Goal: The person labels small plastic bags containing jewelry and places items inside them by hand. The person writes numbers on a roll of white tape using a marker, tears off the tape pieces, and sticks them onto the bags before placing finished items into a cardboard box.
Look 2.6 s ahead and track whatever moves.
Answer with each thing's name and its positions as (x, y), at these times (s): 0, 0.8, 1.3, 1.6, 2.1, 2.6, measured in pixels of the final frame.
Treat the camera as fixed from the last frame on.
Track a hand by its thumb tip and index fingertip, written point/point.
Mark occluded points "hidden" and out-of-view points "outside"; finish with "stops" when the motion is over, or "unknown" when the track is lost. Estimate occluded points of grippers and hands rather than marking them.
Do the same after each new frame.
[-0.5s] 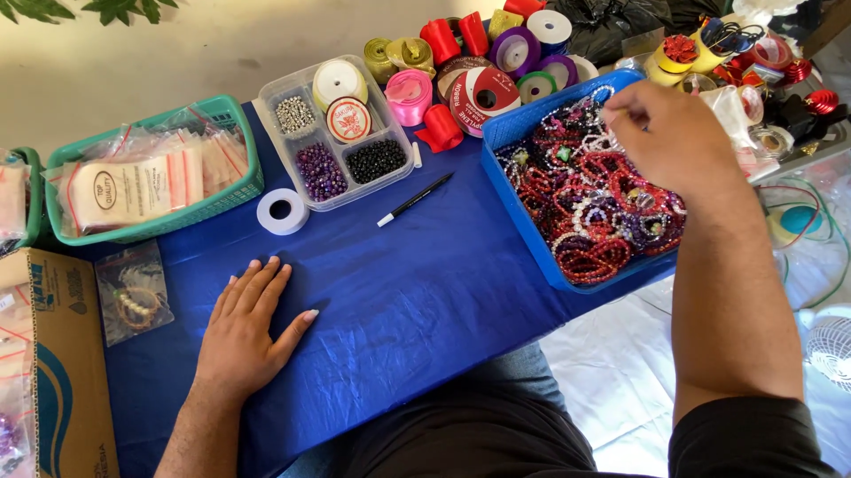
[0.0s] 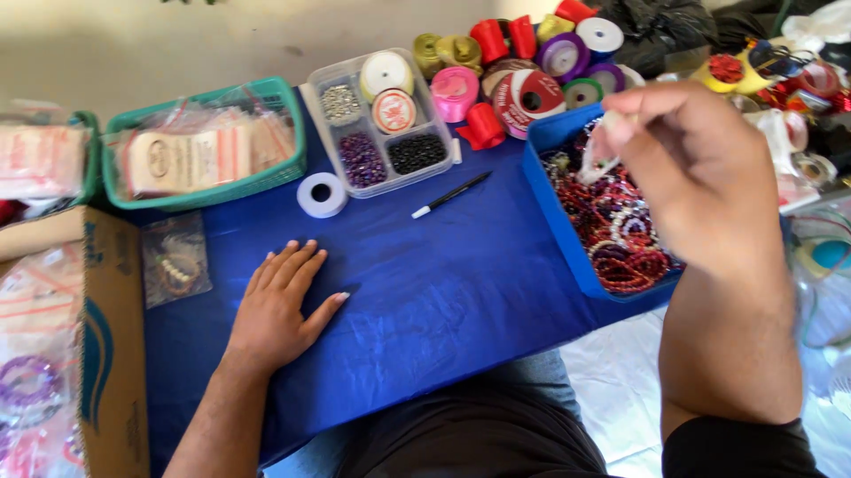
white bead strand with a yellow-green bead: (598, 150) (358, 260) (358, 256) (349, 257) (354, 263) (357, 272)
left hand: (339, 298)/(317, 249) (343, 265)/(345, 261) (332, 267)/(328, 256) (341, 270)/(335, 254) (348, 262)/(343, 240) (348, 260)/(344, 236)
right hand: (619, 126)/(618, 105) (384, 209)/(375, 219) (364, 264)/(355, 207) (362, 269)/(347, 212) (367, 270)/(351, 227) (358, 270)/(347, 241)

